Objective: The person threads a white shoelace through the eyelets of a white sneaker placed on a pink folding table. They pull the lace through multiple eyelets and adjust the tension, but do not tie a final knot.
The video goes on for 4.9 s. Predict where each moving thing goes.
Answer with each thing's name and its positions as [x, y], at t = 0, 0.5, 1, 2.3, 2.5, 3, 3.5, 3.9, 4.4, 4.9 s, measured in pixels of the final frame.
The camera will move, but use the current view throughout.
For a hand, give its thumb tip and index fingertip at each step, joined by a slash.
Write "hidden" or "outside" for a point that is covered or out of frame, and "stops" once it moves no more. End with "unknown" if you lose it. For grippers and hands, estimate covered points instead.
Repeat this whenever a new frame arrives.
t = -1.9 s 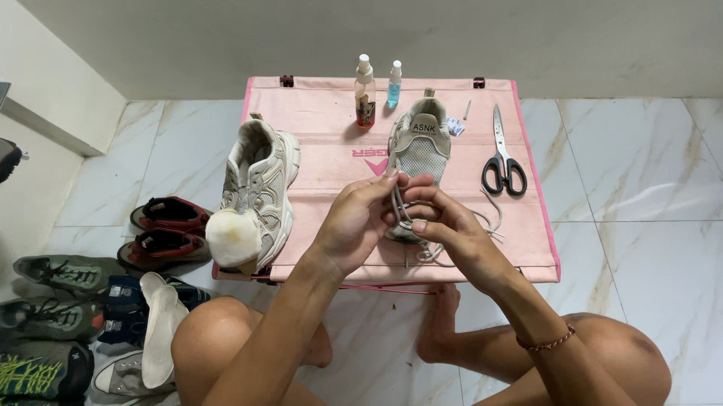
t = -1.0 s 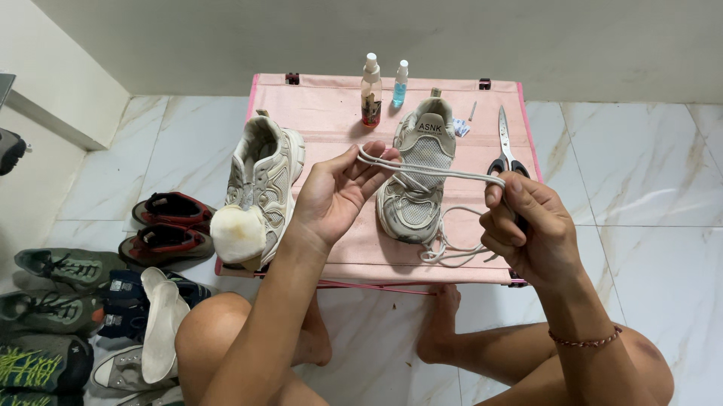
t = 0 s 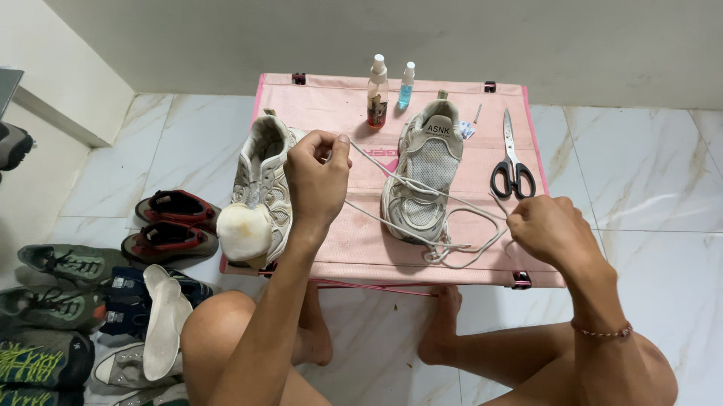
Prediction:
white shoelace: [435, 205] [424, 193] [450, 211] [452, 233] stops
left hand: [344, 136]/[348, 151] [337, 163]/[333, 167] [352, 197]/[342, 169] [429, 189]/[410, 163] [428, 182]/[409, 157] [430, 187]/[435, 143] [421, 186]/[421, 159] [423, 186]/[415, 174] [408, 194]/[415, 170] [419, 182]/[410, 177]
right hand: [530, 221]/[525, 242] [438, 202]/[444, 201] [517, 228]/[500, 208] [446, 189]/[451, 155] [447, 178]/[448, 149] [448, 172]/[460, 160] [447, 183]/[457, 170] [435, 176]/[456, 177] [443, 190]/[455, 172] [443, 186]/[455, 175]

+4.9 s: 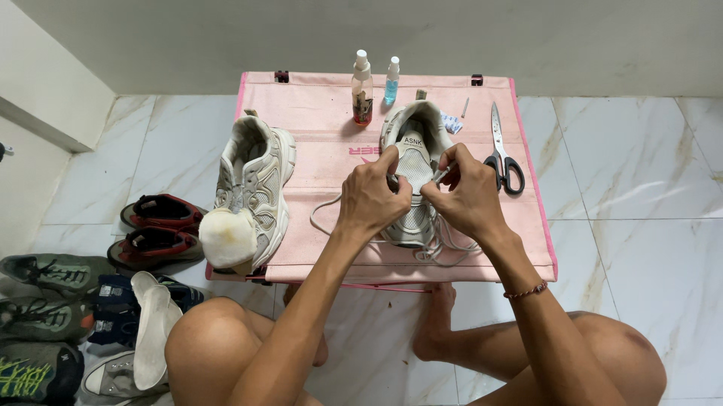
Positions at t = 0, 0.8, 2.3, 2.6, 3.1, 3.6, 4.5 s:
white shoelace: [438, 231] [438, 231] [439, 222] [438, 216] [419, 198] [434, 181] [443, 189]
left hand: [404, 181]/[395, 176] [402, 181]/[402, 166] [422, 204]/[422, 191] [422, 205]/[424, 191] [416, 196]/[423, 164] [348, 141]/[342, 123] [378, 167]/[390, 159]
right hand: [430, 184]/[441, 172] [435, 192]/[438, 176] [442, 168]/[437, 174] [433, 174]/[429, 172] [411, 211]/[405, 187] [445, 171]/[436, 184] [498, 158]/[481, 166]

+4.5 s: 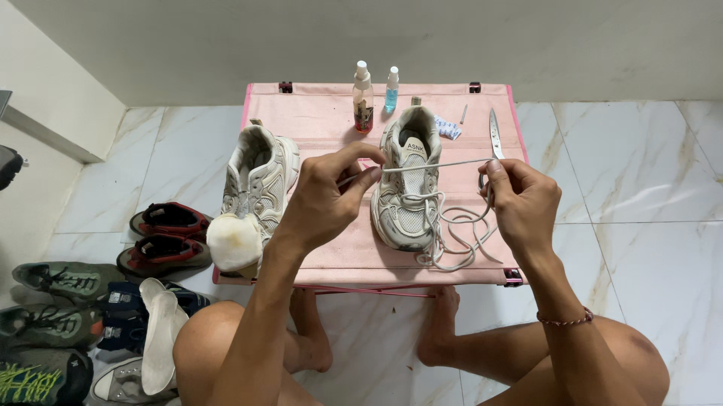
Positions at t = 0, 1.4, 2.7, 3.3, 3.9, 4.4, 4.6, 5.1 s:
white shoelace: [441, 192] [433, 209] [432, 218] stops
left hand: [378, 172]/[389, 164] [426, 194]/[434, 193] [418, 192]/[420, 191] [417, 195]/[421, 196] [420, 194]/[425, 194] stops
right hand: [494, 162]/[479, 170] [429, 199]/[436, 193] [431, 189]/[428, 191] [438, 187]/[431, 192] [438, 199]/[436, 191] [434, 198]/[433, 190] [435, 201]/[432, 191] [438, 203]/[435, 193]

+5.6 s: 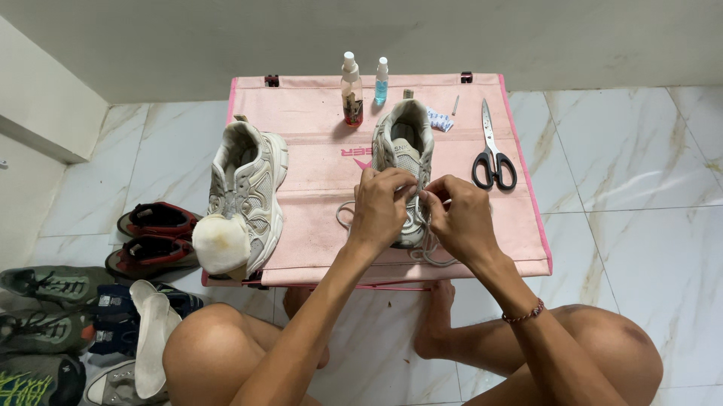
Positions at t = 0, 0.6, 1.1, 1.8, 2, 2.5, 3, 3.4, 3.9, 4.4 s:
white shoelace: [424, 211] [437, 204] [426, 215] [428, 205] stops
left hand: [416, 188]/[419, 188] [399, 200]/[409, 177] [382, 203]/[406, 183] [372, 204]/[406, 184] [368, 203]/[409, 178] [387, 177]/[394, 171] [394, 198]/[409, 191] [389, 197]/[390, 192] [390, 197]/[414, 181] [388, 197]/[402, 175]
right hand: [424, 192]/[426, 194] [518, 151]/[518, 158] [422, 191]/[426, 200] [434, 177]/[435, 207] [418, 186]/[420, 190] [427, 170]/[428, 186] [469, 151]/[463, 162] [435, 175]/[437, 182] [467, 161]/[466, 167] [437, 170]/[437, 181]

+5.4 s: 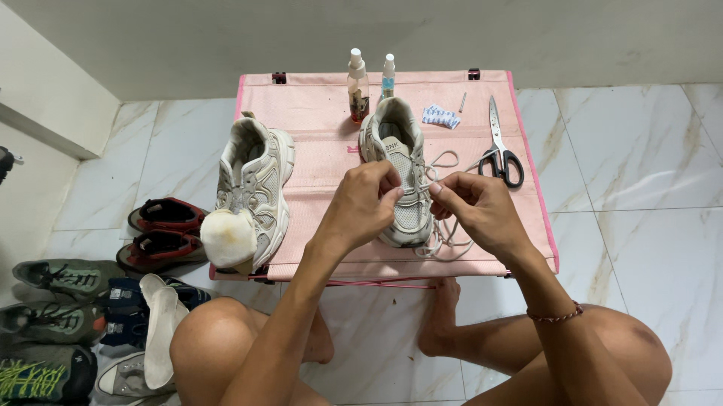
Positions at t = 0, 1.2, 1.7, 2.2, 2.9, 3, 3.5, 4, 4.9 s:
white shoelace: [427, 195] [441, 173] [439, 200] [438, 202] [438, 185] [439, 185] [433, 183] [428, 186] [432, 174]
left hand: [400, 191]/[401, 186] [373, 151]/[381, 148] [392, 170]/[378, 171] [392, 178]/[387, 187] [389, 175]/[389, 181] stops
right hand: [433, 190]/[429, 199] [530, 151]/[515, 119] [465, 157]/[459, 147] [441, 194]/[423, 163] [419, 179]/[410, 169] [410, 182]/[406, 178] [419, 175]/[415, 170] [409, 183]/[409, 180] [404, 189]/[400, 186]

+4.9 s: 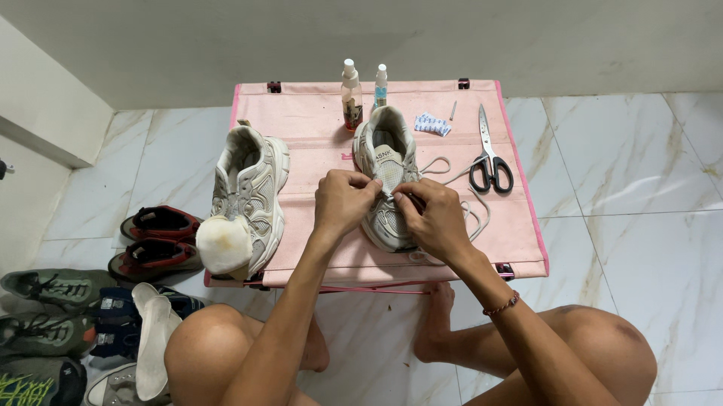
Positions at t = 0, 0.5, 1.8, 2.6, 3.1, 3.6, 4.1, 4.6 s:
white shoelace: [424, 180] [415, 180] [415, 185] [413, 195] [410, 196] [412, 198] [404, 195] [403, 200]
left hand: [376, 182]/[378, 187] [375, 201]/[380, 188] [381, 201]/[382, 202] [330, 196]/[322, 157] [360, 197]/[366, 193] [354, 187]/[347, 191] [318, 165]/[323, 175] [335, 170]/[340, 177]
right hand: [397, 195]/[392, 192] [395, 191]/[391, 190] [392, 193]/[386, 190] [425, 177]/[421, 170] [419, 180]/[415, 173] [424, 179]/[415, 161] [415, 189]/[407, 169] [403, 197]/[397, 168]

